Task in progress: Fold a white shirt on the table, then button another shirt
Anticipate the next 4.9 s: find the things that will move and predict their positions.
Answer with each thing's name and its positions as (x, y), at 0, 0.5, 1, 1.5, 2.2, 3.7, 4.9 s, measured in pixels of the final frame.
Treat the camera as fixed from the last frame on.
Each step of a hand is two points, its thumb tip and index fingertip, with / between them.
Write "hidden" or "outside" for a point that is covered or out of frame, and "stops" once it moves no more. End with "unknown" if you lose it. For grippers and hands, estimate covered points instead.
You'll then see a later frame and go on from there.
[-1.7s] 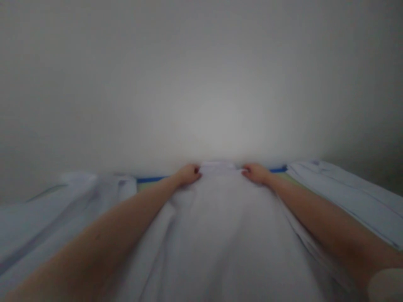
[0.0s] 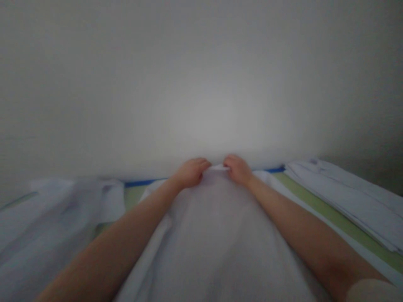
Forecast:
left hand: (200, 174)/(211, 169) (201, 163)/(203, 164) (195, 160)/(197, 160) (200, 182)/(209, 167) (193, 171)/(190, 174) (209, 179)/(201, 175) (201, 163)/(197, 165)
right hand: (230, 169)/(225, 169) (230, 165)/(225, 165) (229, 163)/(227, 165) (231, 161)/(229, 164) (230, 168)/(223, 166) (228, 171)/(230, 173) (270, 185)/(265, 183)

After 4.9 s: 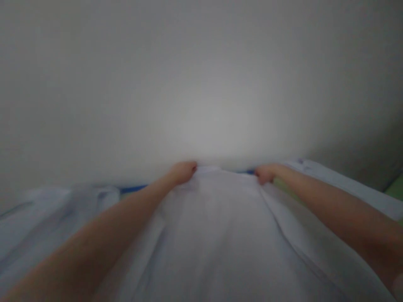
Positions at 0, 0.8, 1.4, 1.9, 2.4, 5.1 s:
white long-sleeved shirt: (224, 237) (247, 243) (249, 245) (258, 260) (233, 294) (265, 273)
left hand: (197, 169)/(194, 171) (246, 185)/(242, 175) (246, 182)/(242, 172) (258, 166)/(253, 168) (202, 164)/(205, 165) (239, 164)/(240, 162)
right hand: (262, 185)/(258, 184) (299, 207)/(294, 204) unknown

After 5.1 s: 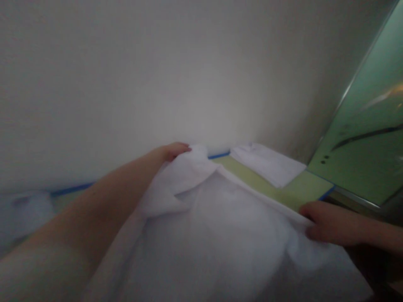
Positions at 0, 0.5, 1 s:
white long-sleeved shirt: (208, 233) (193, 237) (196, 231)
left hand: (192, 152)/(194, 151) (173, 170)/(176, 168) (197, 164)/(192, 164)

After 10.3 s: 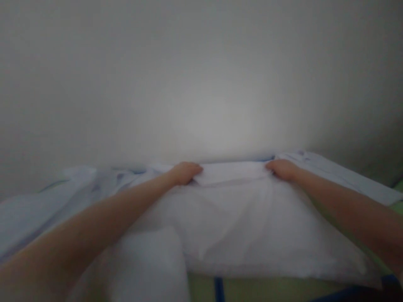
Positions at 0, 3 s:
left hand: (195, 178)/(203, 173) (161, 180)/(172, 172)
right hand: (274, 173)/(269, 173) (284, 201)/(272, 186)

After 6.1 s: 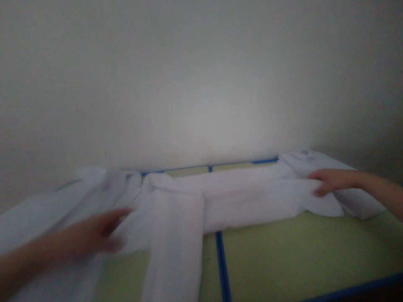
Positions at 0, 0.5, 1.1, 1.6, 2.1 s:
white long-sleeved shirt: (217, 201) (215, 213) (213, 219) (216, 219) (219, 211)
right hand: (309, 182)/(308, 180) (340, 189)/(324, 184) (270, 166)/(266, 163) unknown

